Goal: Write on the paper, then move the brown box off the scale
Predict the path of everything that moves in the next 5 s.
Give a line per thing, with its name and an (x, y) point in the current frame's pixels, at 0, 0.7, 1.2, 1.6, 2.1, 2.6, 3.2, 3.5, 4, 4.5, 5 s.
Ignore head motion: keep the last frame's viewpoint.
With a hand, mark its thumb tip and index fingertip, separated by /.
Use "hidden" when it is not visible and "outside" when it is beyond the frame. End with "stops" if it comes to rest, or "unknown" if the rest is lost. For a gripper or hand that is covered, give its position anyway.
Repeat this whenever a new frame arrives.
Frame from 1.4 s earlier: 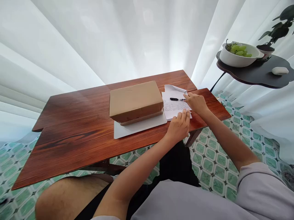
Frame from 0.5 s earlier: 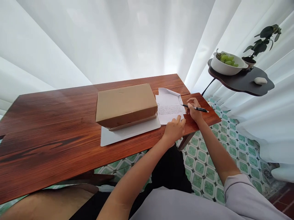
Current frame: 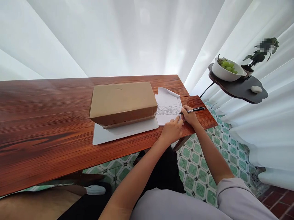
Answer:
black and silver pen: (192, 110) (192, 110) (192, 109) (192, 110) (192, 109) (196, 109) (186, 114) (182, 116) (151, 140) (160, 132) (167, 113)
left hand: (180, 128)/(182, 120) (180, 127)/(182, 120) (180, 128)/(182, 121) (180, 128)/(182, 120) (180, 127)/(182, 121) (180, 128)/(181, 122) (180, 125)/(182, 118) (182, 129)/(182, 121) (154, 151)/(156, 148) (123, 163)/(128, 158) (102, 154)/(103, 156)
right hand: (181, 108)/(183, 112) (182, 108)/(183, 112) (181, 109)/(183, 113) (182, 108)/(183, 112) (182, 109)/(183, 112) (185, 106)/(185, 111) (185, 106)/(187, 102) (182, 111)/(183, 109) (157, 133)/(152, 133) (166, 125)/(164, 122) (173, 108)/(171, 105)

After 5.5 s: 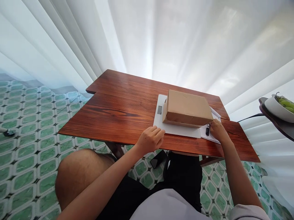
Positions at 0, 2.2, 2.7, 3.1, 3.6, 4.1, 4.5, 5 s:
brown cardboard box: (187, 109) (191, 109) (184, 104) (169, 97) (143, 95) (132, 99) (130, 101) (130, 103)
left hand: (161, 135)/(163, 136) (174, 119)/(168, 103) (166, 113)/(160, 96) (148, 104)/(142, 89) (113, 93)/(110, 83) (103, 93)/(100, 85) (102, 95)/(99, 93) (100, 99)/(98, 103)

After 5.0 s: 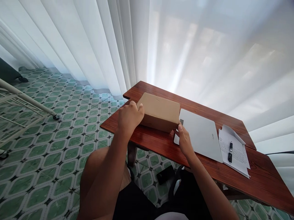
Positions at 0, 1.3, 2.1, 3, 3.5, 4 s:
left hand: (141, 105)/(136, 108) (232, 193)/(244, 183) (244, 216)/(259, 215) (237, 211)/(249, 218) (212, 190)/(216, 190) (188, 137)/(192, 128)
right hand: (180, 125)/(175, 117) (164, 165)/(168, 168) (170, 144)/(178, 150) (165, 152)/(174, 156) (163, 155)/(172, 160) unknown

